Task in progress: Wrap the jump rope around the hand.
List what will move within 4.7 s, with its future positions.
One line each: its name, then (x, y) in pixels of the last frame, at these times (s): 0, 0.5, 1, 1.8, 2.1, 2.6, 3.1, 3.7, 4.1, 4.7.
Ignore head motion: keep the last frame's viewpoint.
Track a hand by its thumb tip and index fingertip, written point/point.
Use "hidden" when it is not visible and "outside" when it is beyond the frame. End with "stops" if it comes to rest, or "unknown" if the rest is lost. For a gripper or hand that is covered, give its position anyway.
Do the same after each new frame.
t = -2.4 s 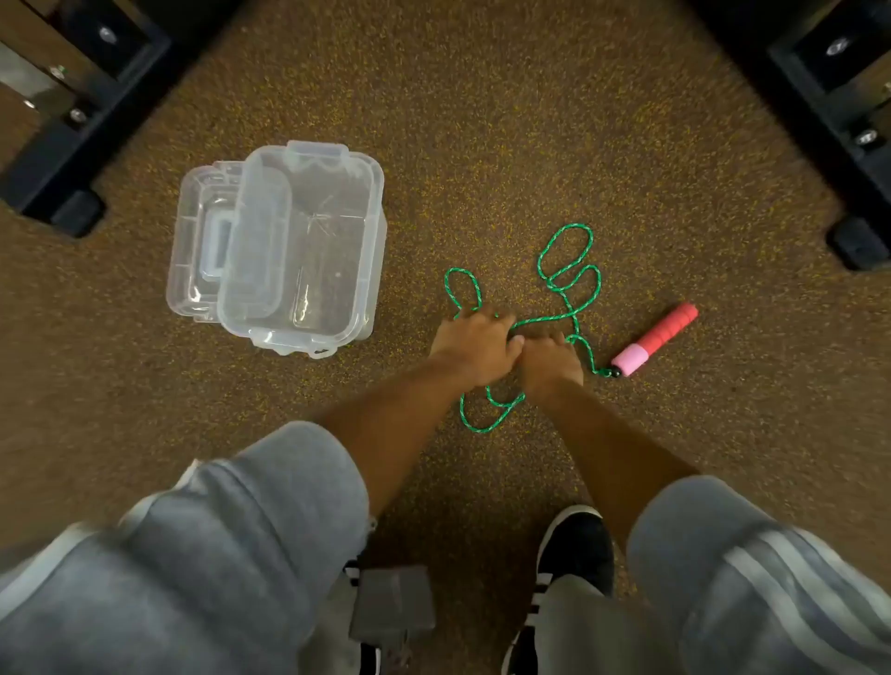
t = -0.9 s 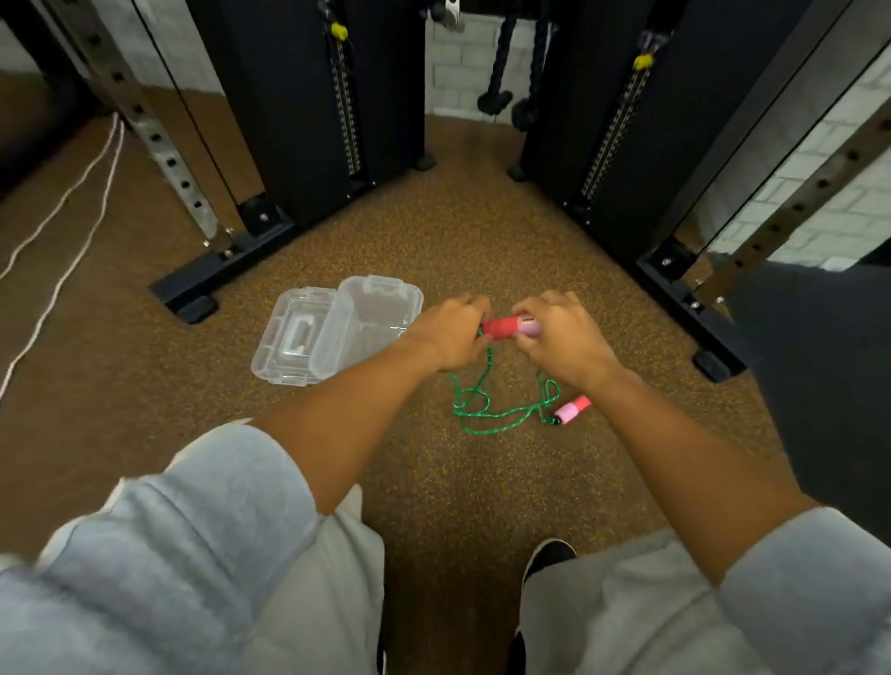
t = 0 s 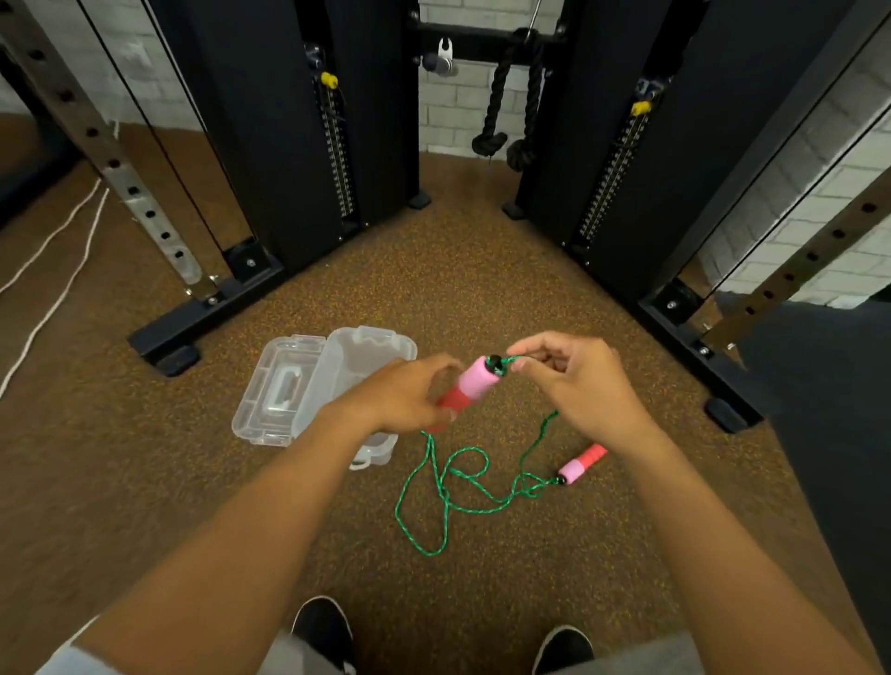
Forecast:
green jump rope with red and pink handles: (484, 390) (490, 449) (489, 449) (446, 456) (449, 450) (437, 433) (449, 441) (442, 448) (445, 439) (443, 422)
left hand: (458, 420)/(462, 375) (511, 418)/(509, 417) (485, 417)/(498, 407) (488, 386)/(509, 410) (482, 368)/(503, 387) (447, 352)/(466, 334) (471, 378)/(499, 372) (481, 403)/(496, 415) (469, 373)/(482, 392) (453, 365)/(473, 343)
right hand: (516, 364)/(508, 360) (515, 408)/(511, 401) (512, 401)/(496, 401) (527, 375)/(525, 389) (524, 378)/(513, 382) (454, 434)/(463, 465) (483, 406)/(479, 416) (494, 387)/(492, 381) (490, 380)/(475, 382) (456, 416)/(455, 436)

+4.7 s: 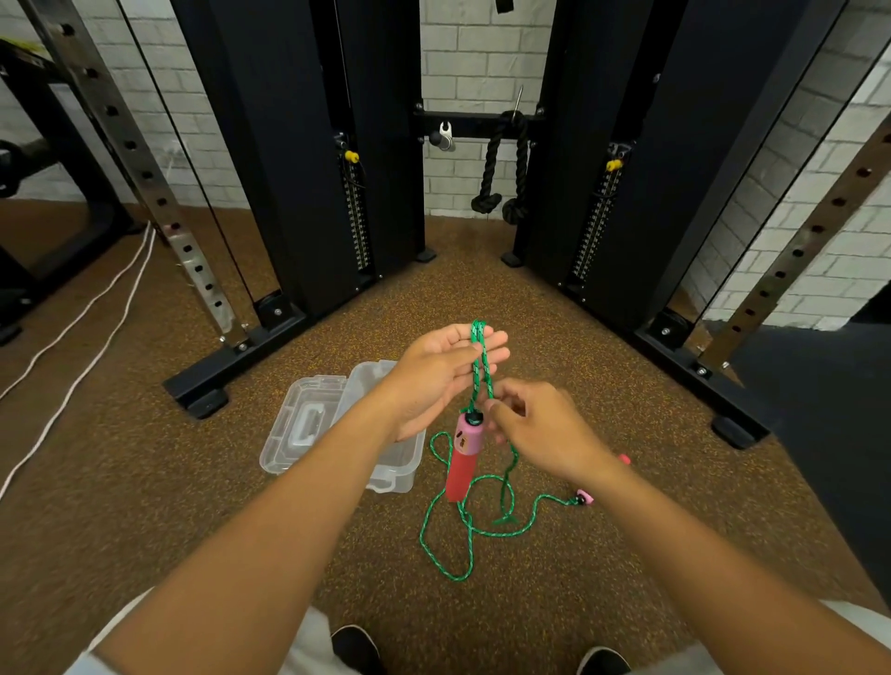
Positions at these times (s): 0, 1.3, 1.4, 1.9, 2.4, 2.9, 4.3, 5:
green jump rope with red and pink handles: (473, 404) (486, 417) (492, 415) (486, 400) (470, 390) (483, 394) (494, 396) (477, 383)
left hand: (480, 351)/(494, 335) (511, 384)/(525, 389) (511, 383)/(529, 384) (501, 367)/(512, 344) (468, 357)/(489, 332) (481, 358)/(508, 353) (498, 362)/(519, 346) (473, 366)/(495, 335)
right hand: (484, 398)/(484, 417) (515, 352)/(513, 343) (523, 350)/(515, 344) (505, 393)/(493, 404) (479, 397)/(489, 418) (500, 363)/(501, 369) (514, 383)/(492, 384) (489, 406)/(497, 425)

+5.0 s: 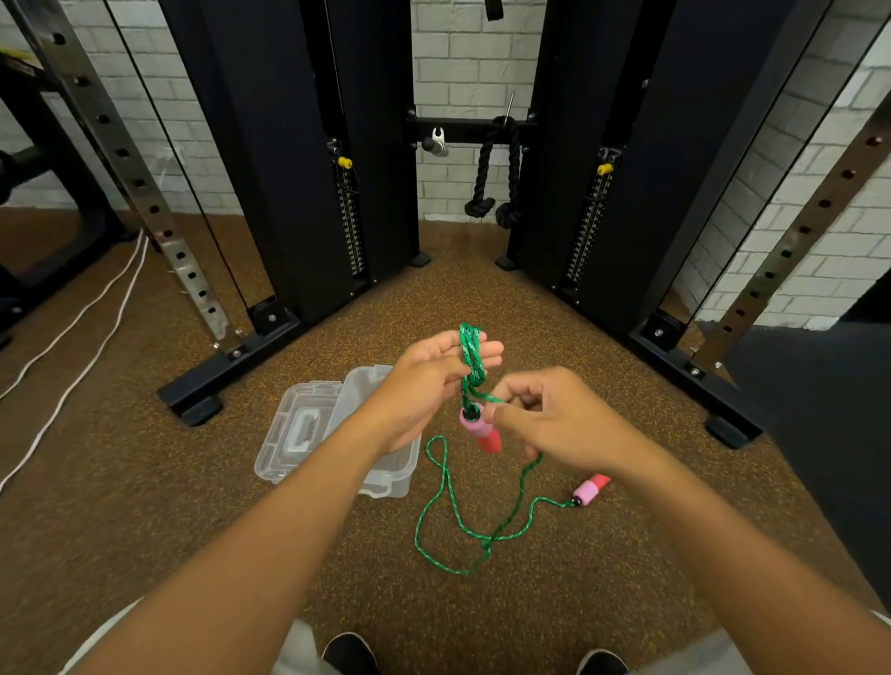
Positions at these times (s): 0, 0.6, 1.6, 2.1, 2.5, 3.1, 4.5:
green jump rope with red and pink handles: (471, 387) (496, 411) (480, 387) (474, 384) (482, 401) (491, 417) (477, 402)
left hand: (467, 369)/(488, 338) (506, 395)/(526, 382) (473, 352)/(499, 343) (466, 351)/(489, 336) (487, 370)/(512, 376) (507, 377)/(533, 387) (490, 386)/(509, 380)
right hand: (482, 409)/(490, 428) (510, 370)/(508, 375) (494, 398)/(488, 420) (479, 407)/(486, 422) (507, 376)/(505, 380) (521, 359)/(514, 363) (500, 388)/(493, 384)

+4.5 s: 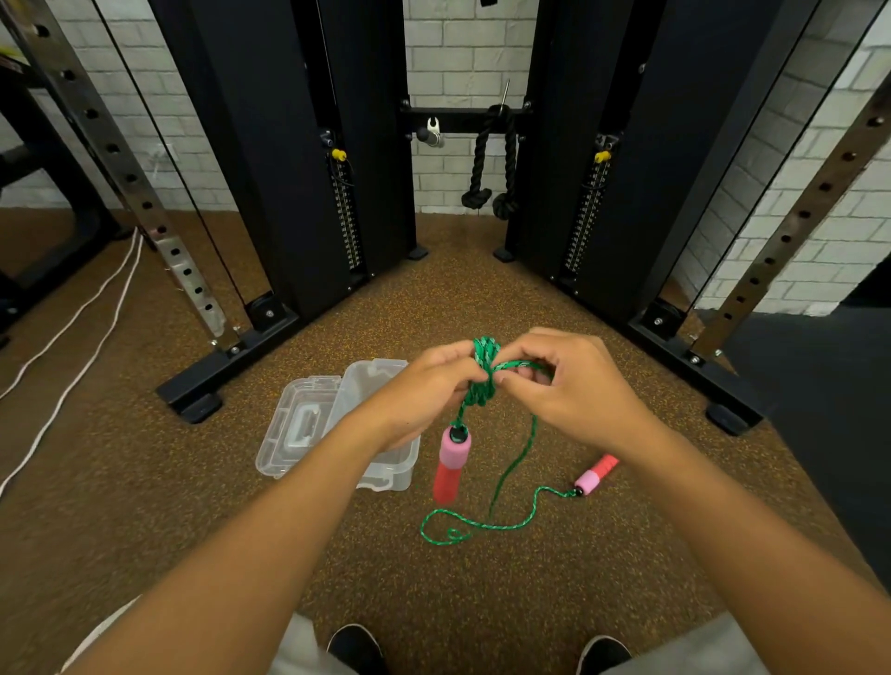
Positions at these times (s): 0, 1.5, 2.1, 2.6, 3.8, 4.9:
green jump rope with red and pink handles: (476, 392) (462, 363) (473, 385) (489, 405) (468, 365) (492, 395)
left hand: (488, 376)/(508, 370) (448, 320)/(471, 313) (474, 329)/(507, 345) (497, 353)/(527, 382) (470, 328)/(494, 319) (492, 348)/(525, 358)
right hand: (499, 378)/(492, 374) (471, 399)/(480, 424) (507, 358)/(503, 370) (522, 336)/(514, 348) (501, 365)/(505, 382) (519, 346)/(509, 375)

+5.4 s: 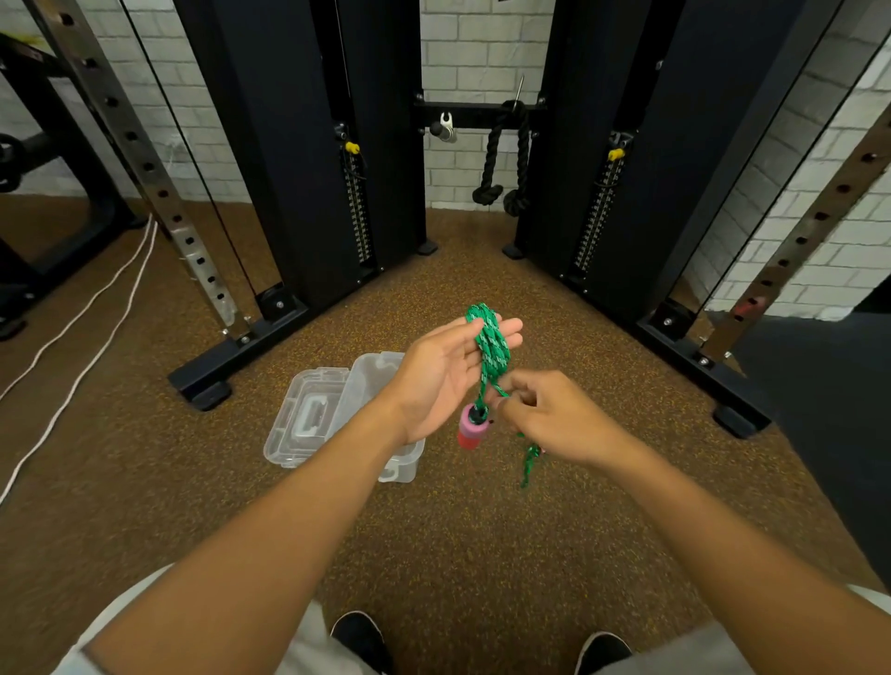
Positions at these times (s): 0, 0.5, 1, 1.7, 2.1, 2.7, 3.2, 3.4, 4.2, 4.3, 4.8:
green jump rope with red and pink handles: (491, 365) (474, 347) (485, 362) (495, 395) (486, 361) (481, 364) (492, 390) (488, 395) (468, 355) (464, 355) (472, 374)
left hand: (477, 324)/(501, 317) (474, 373)/(497, 319) (499, 377)/(498, 363) (505, 355)/(533, 385) (467, 313)/(506, 317) (467, 318)/(508, 333) (506, 342)/(530, 383) (512, 364)/(522, 383) (459, 310)/(480, 312) (454, 305)/(477, 311) (461, 298)/(505, 343)
right hand: (488, 397)/(490, 415) (489, 394)/(496, 414) (505, 353)/(517, 388) (531, 332)/(521, 352) (503, 383)/(494, 401) (489, 393)/(507, 414) (514, 355)/(510, 361) (521, 347)/(514, 350) (478, 395)/(478, 423) (470, 400)/(482, 428) (502, 371)/(506, 388)

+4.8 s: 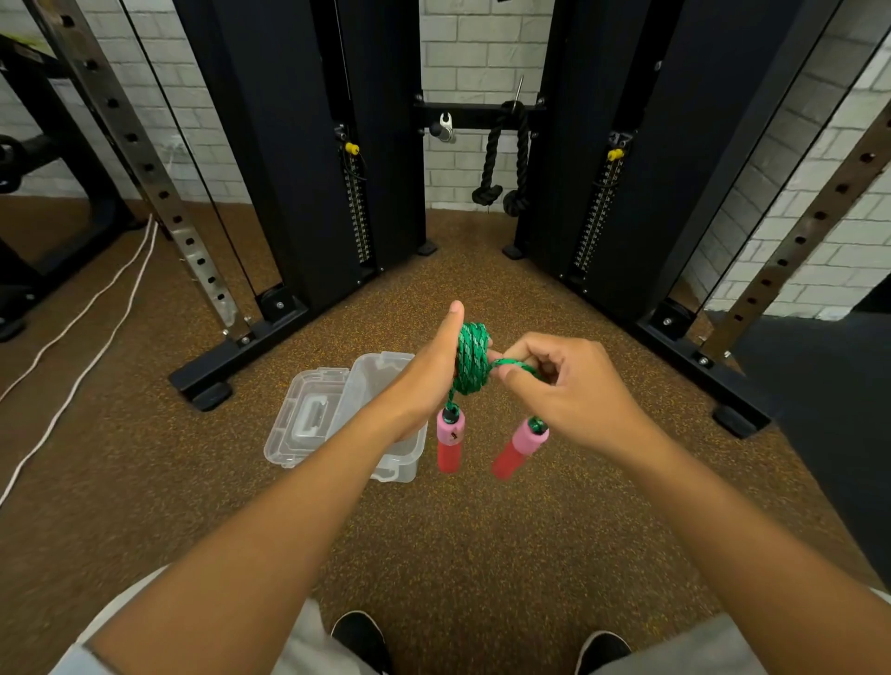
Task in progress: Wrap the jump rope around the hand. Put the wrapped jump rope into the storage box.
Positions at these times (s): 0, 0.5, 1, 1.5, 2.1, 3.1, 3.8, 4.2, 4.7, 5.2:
green jump rope with red and pink handles: (472, 373) (491, 401) (491, 396) (485, 364) (471, 359) (405, 351) (380, 368) stops
left hand: (460, 298)/(505, 343) (514, 341)/(527, 399) (506, 366)/(525, 374) (475, 332)/(511, 329) (472, 347)/(488, 310) (403, 296)/(398, 304) (385, 313)/(392, 315) (380, 324)/(386, 327) (370, 325)/(373, 328) (378, 341)/(383, 341)
right hand: (502, 370)/(506, 387) (517, 354)/(508, 354) (530, 346)/(510, 341) (505, 371)/(481, 366) (479, 383)/(471, 375) (395, 369)/(394, 357) (372, 365)/(367, 369) (380, 374)/(374, 378) (379, 365)/(374, 370) (392, 358)/(386, 372)

